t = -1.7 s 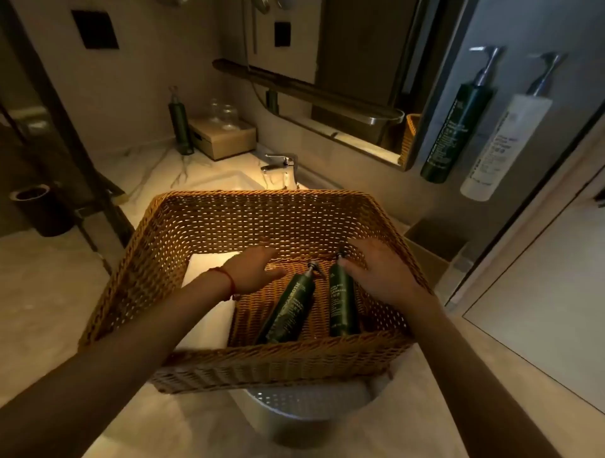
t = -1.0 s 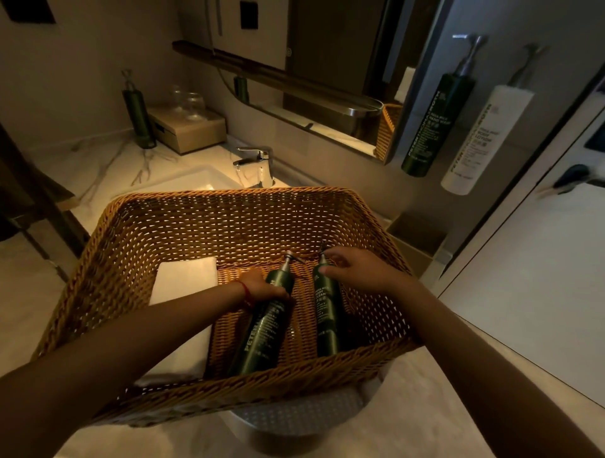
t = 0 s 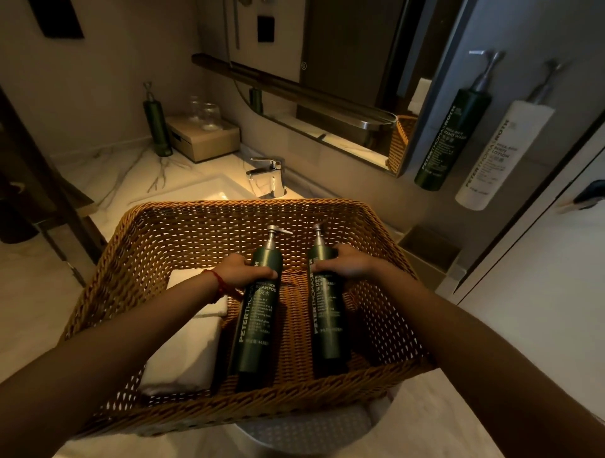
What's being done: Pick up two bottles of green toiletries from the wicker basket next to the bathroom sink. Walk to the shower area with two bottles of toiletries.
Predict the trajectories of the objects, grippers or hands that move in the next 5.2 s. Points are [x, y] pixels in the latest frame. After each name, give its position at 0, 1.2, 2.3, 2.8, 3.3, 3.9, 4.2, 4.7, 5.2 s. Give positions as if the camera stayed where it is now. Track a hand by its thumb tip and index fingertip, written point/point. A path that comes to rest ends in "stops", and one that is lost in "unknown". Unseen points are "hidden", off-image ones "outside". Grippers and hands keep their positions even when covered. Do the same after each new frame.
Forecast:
green shampoo pump bottle: [259, 307] [128, 294] hidden hidden hidden hidden hidden outside outside
green body cleanser pump bottle: [328, 300] [290, 262] hidden hidden hidden hidden outside outside outside
left hand: [275, 273]/[263, 275] [121, 212]/[90, 182] unknown
right hand: [313, 267]/[327, 253] [275, 214]/[288, 170] unknown

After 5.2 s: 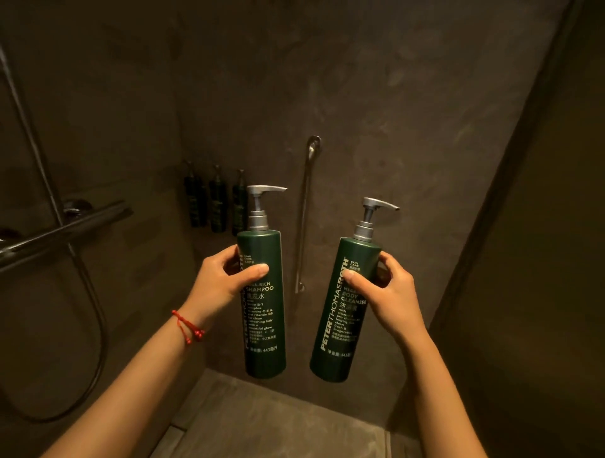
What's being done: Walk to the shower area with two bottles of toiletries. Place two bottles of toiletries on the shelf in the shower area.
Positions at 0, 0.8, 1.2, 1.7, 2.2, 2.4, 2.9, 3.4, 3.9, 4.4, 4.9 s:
green shampoo pump bottle: [262, 300] [85, 267] outside outside outside outside outside outside outside outside outside
green body cleanser pump bottle: [345, 306] [153, 235] [18, 239] outside outside outside outside outside outside outside outside
left hand: [267, 269]/[268, 250] [78, 237]/[52, 229] outside outside outside outside outside outside outside outside outside
right hand: [343, 274]/[359, 246] [135, 217]/[136, 193] outside outside outside outside outside outside outside outside outside

